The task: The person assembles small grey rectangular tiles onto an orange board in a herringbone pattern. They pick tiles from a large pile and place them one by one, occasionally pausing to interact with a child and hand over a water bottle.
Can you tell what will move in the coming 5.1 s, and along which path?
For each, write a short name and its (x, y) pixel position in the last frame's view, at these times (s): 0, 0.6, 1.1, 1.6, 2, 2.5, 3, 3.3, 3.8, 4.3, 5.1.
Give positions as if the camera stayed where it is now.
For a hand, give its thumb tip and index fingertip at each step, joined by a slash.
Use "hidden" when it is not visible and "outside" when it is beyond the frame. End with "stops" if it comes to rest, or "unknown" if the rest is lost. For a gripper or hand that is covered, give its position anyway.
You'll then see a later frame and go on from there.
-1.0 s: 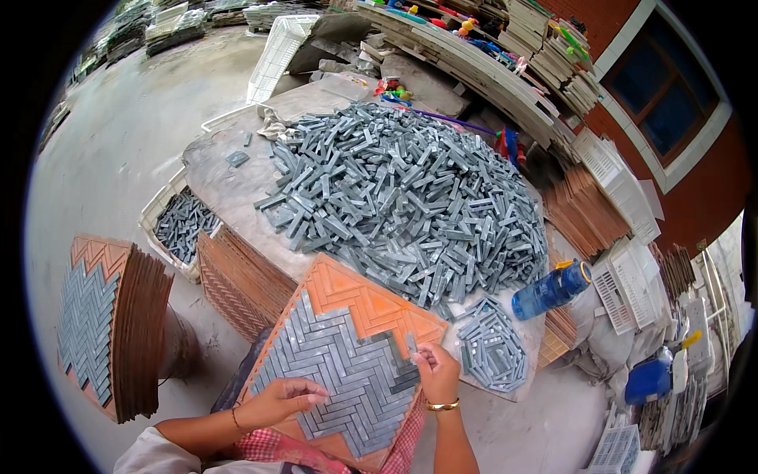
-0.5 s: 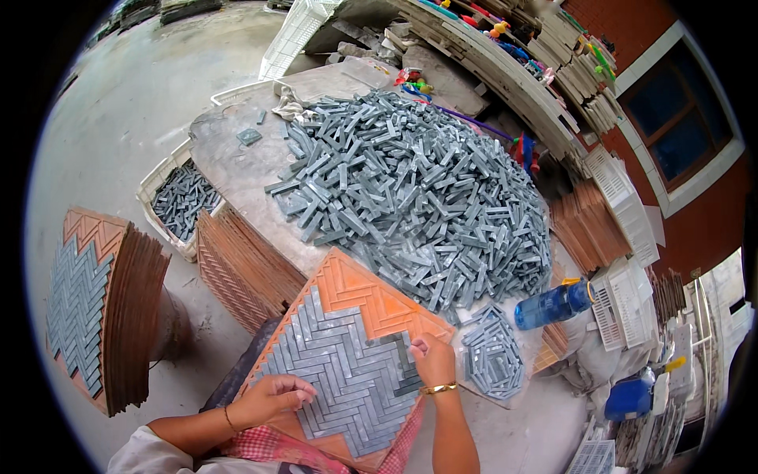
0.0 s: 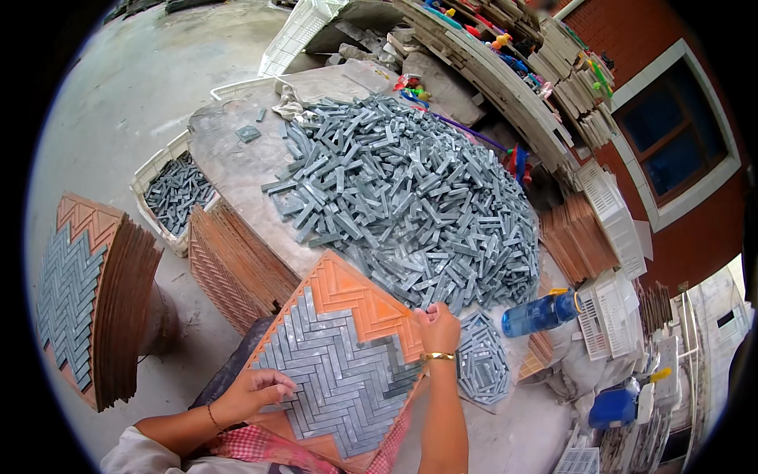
small grey rectangular tile: (428, 308) (417, 325) (389, 335) (415, 320) (391, 335) (382, 337) (380, 330) (364, 327) stops
small grey rectangular tile: hidden hidden hidden hidden hidden hidden hidden hidden (417, 297) (368, 300) (331, 297)
left hand: (285, 392)/(293, 390) (275, 387)/(283, 384) (268, 383)/(277, 382) (265, 381)/(273, 380) (246, 362)/(253, 363) (247, 364)/(255, 365) (249, 363)/(256, 364) (248, 363)/(255, 364) (244, 359)/(251, 360) (241, 353)/(248, 354) (240, 352)/(247, 354)
right hand: (417, 315)/(428, 316) (422, 326)/(412, 319) (402, 338)/(400, 328) (418, 327)/(408, 321) (403, 338)/(402, 329) (397, 338)/(392, 329) (393, 335)/(390, 325) (373, 334)/(372, 326) (406, 304)/(408, 291) (377, 294)/(378, 280) (337, 311)/(342, 307)

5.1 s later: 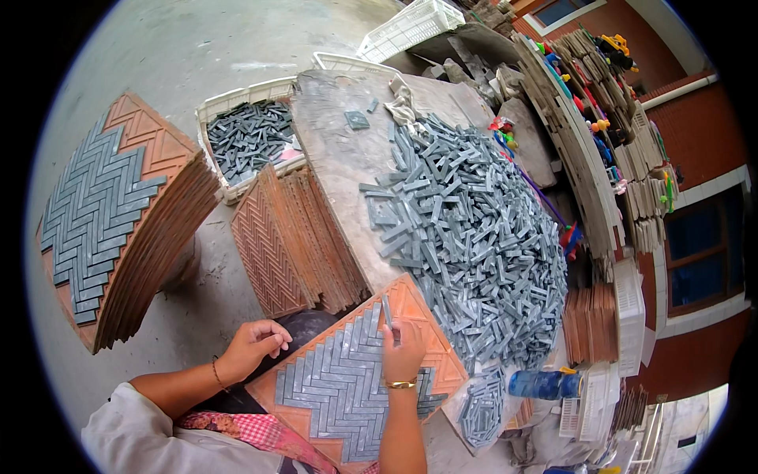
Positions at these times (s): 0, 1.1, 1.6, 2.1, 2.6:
left hand: (282, 338)/(288, 341) (316, 346)/(329, 336) (360, 341)/(377, 310) (358, 306)/(374, 279) (366, 305)/(384, 270)
right hand: (388, 327)/(395, 325) (381, 311)/(385, 294) (379, 297)/(380, 288) (392, 386)/(398, 376) (397, 421)/(399, 415)

